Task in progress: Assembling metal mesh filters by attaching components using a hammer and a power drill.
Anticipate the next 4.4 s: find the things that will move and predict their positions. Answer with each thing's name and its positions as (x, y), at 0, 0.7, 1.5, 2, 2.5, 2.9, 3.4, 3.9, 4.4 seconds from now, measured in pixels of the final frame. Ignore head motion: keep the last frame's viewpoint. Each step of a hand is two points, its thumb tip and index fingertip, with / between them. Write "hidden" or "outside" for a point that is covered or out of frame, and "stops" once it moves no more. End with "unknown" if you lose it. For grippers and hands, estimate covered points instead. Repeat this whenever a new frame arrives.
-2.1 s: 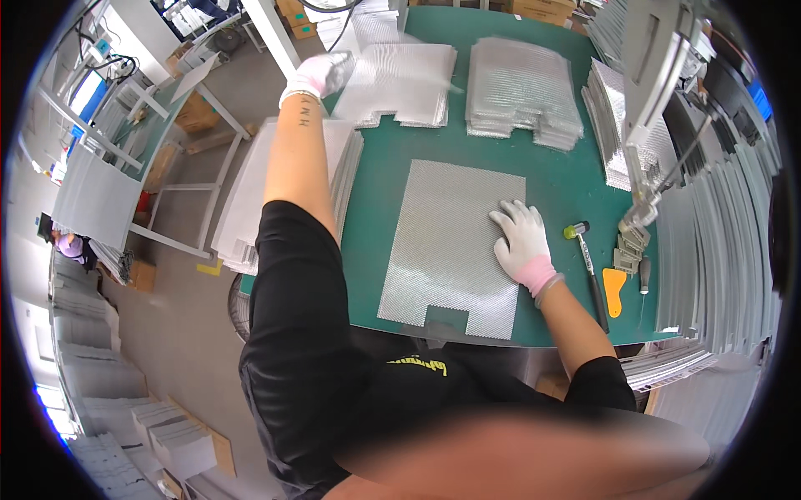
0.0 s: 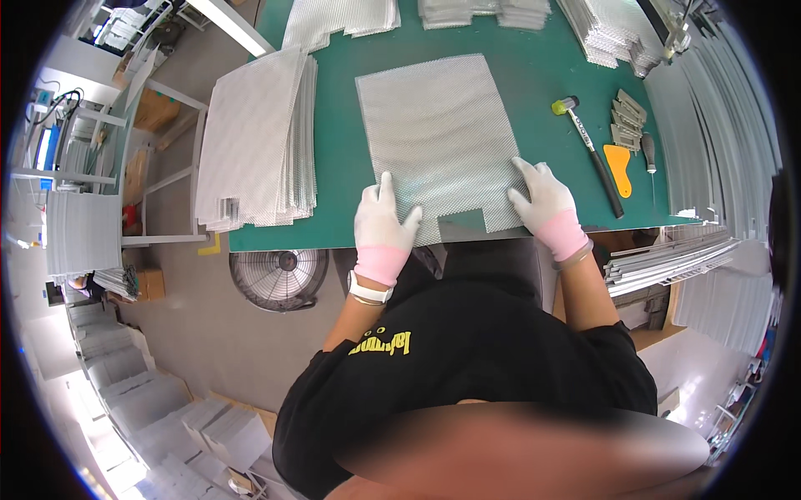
notched metal mesh sheet: (438, 144) (452, 127) (452, 127) (452, 127) (452, 127) hidden hidden hidden hidden
notched metal mesh sheet: (482, 5) outside outside outside (426, 88) (446, 121) stops
left hand: (417, 208)/(384, 172) (417, 186)/(393, 146) (407, 172)/(395, 143) (410, 169)/(398, 141) (381, 182)/(357, 142) (412, 179)/(362, 140) (413, 180)/(369, 142) (412, 179)/(396, 138) (422, 168)/(409, 140)
right hand: (515, 190)/(519, 157) outside outside outside (557, 156)/(560, 128) (528, 181)/(529, 159) (516, 183)/(518, 164) (548, 169)/(556, 157) (383, 24)/(383, 19)

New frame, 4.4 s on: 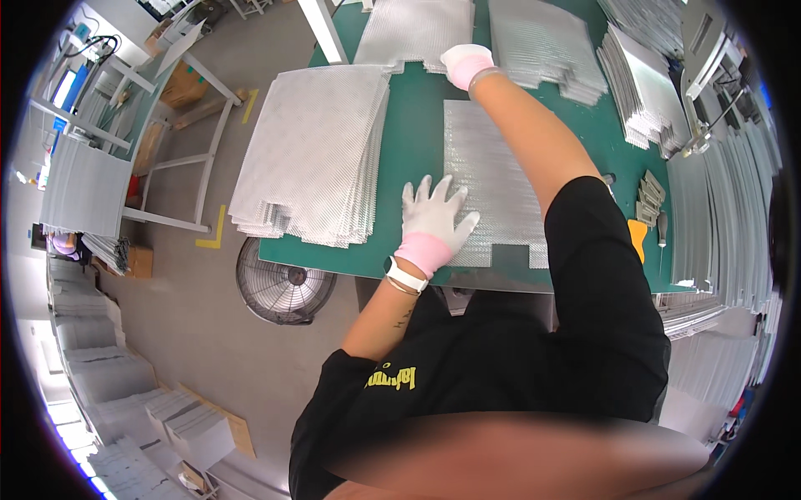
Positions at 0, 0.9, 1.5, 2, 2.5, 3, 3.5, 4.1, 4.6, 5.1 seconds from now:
notched metal mesh sheet: (416, 27) (443, 14) (501, 194) (517, 186) (513, 191) (524, 185) (524, 185) (524, 185) (524, 185) hidden
notched coarse metal mesh sheet: (647, 85) (647, 85) (647, 85) (647, 85) (647, 85) (647, 85) (647, 85) (645, 85) (496, 123) (528, 163)
left hand: (471, 216)/(462, 187) (476, 205)/(461, 184) (424, 148)/(417, 115) (465, 149)/(430, 106) (456, 164)/(443, 129) (453, 163)/(447, 125) (459, 182)/(451, 141) (418, 245)/(419, 208) (518, 196)/(497, 155) (489, 223)/(446, 165)
right hand: (452, 66)/(450, 61) outside (569, 272)/(569, 264) (560, 264)/(560, 248) (549, 269)/(548, 253) (575, 265)/(577, 260) (639, 88)/(650, 84) (660, 92)/(664, 93) (534, 248)/(567, 185) (568, 228)/(611, 180)

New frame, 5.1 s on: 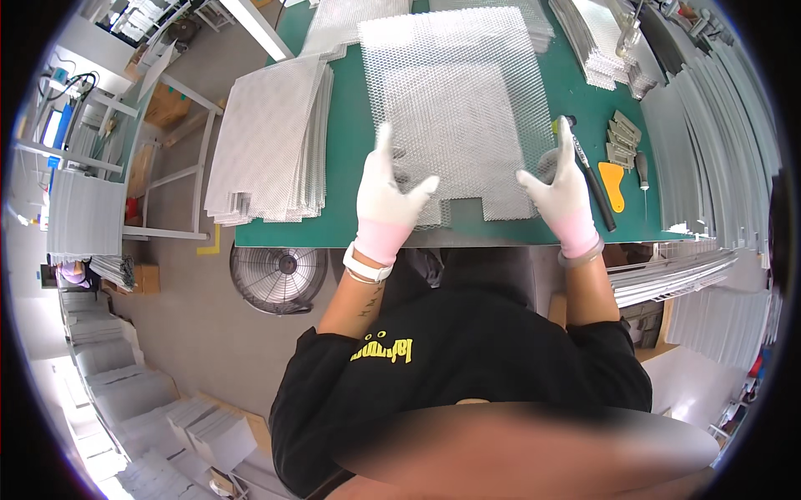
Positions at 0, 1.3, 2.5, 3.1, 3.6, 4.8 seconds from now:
notched coarse metal mesh sheet: (457, 112) (449, 138) (461, 169) stops
left hand: (432, 180)/(382, 130) (421, 186)/(394, 140) (438, 246)/(451, 253) (442, 256)/(447, 261) (440, 257)/(448, 255) (435, 259)/(437, 252)
right hand: (524, 176)/(565, 121) (548, 148)/(559, 134) (476, 258)/(461, 255) (473, 258)/(465, 263) (473, 263)/(466, 267) (469, 257)/(464, 262)

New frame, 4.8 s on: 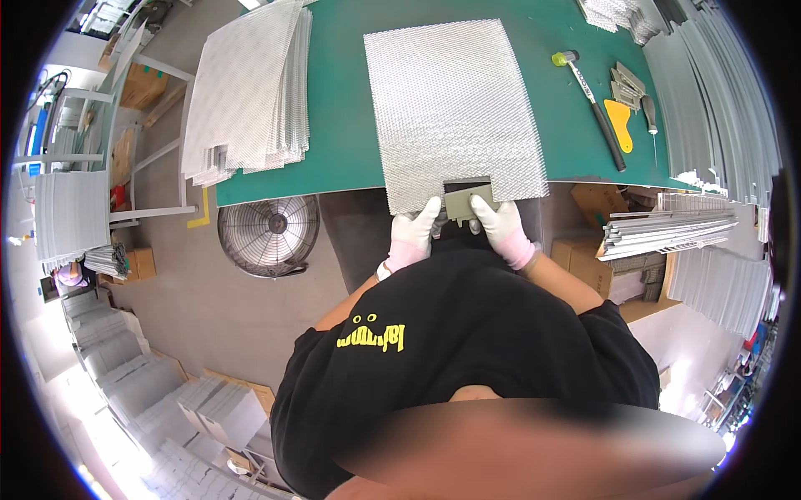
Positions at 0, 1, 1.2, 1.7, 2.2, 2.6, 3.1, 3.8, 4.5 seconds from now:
notched coarse metal mesh sheet: (454, 110) (448, 108) (450, 108) (466, 105) (480, 134) (479, 114) (473, 57) (465, 53) (465, 53)
grey plastic latch: (468, 204) (460, 210) (462, 205) (504, 200) (539, 217) (513, 192) (495, 159) (464, 111) (464, 111)
aluminium frame strip: hidden hidden hidden hidden hidden hidden hidden (677, 227) (450, 207)
left hand: (433, 201)/(434, 193) (450, 204)/(459, 209) (450, 206)/(459, 205) (491, 161)/(501, 115) (515, 199)/(521, 156) (495, 171)/(510, 135) (471, 143)/(487, 126) (483, 227)/(491, 219) (212, 200)/(264, 173)
right hand: (471, 196)/(465, 203) (492, 190)/(483, 207) (487, 195)/(480, 202) (511, 192)/(489, 193) (533, 197)/(527, 192) (493, 201)/(484, 195) (614, 219)/(611, 213) (633, 207)/(625, 200) (626, 212)/(609, 200)

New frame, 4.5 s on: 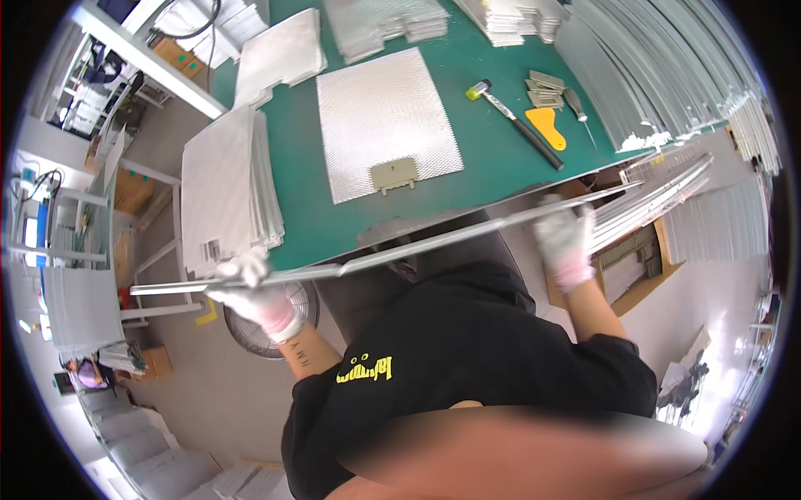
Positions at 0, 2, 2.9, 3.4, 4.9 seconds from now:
notched coarse metal mesh sheet: (387, 122) (387, 122) (359, 132) (350, 95) (319, 108)
grey plastic latch: (394, 174) (394, 174) (379, 179) (383, 182) (337, 203)
aluminium frame strip: (400, 252) (484, 227) (500, 247) (501, 241) (416, 182)
left hand: (214, 282)/(250, 257) (434, 137)/(438, 131) (299, 193)/(314, 181) (318, 202)/(289, 172) (252, 172)/(233, 152)
right hand: (580, 202)/(559, 198) (477, 218)/(476, 184) (434, 144)/(437, 142) (468, 141)/(456, 129) (424, 75)/(418, 45)

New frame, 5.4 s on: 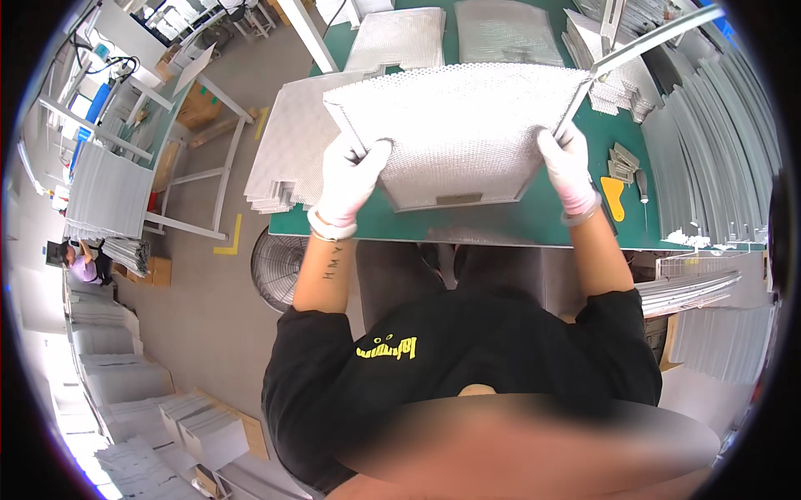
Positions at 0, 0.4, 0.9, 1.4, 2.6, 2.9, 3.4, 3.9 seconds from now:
notched coarse metal mesh sheet: (457, 135) (478, 168) (487, 274) (486, 270) (471, 160) (464, 144) (466, 149) (454, 158)
grey plastic latch: (459, 199) (458, 199) (457, 200) (460, 199) (454, 180) (458, 182) (457, 195) (449, 200)
aluminium frame strip: (501, 201) (546, 154) (534, 200) (536, 201) (555, 148) (535, 154) (461, 95) (425, 113)
left hand: (380, 142)/(380, 125) (386, 188)/(390, 173) (411, 239)/(429, 213) (413, 223)/(425, 207) (369, 165)/(360, 153) (356, 153)/(349, 141) (364, 143)/(361, 140) (380, 134)/(343, 97)
right hand: (539, 128)/(536, 108) (597, 136)/(580, 143) (614, 318)/(597, 276) (598, 327)/(591, 291) (581, 141)/(579, 118) (559, 114)/(634, 65) (564, 108)/(523, 72) (503, 124)/(452, 94)

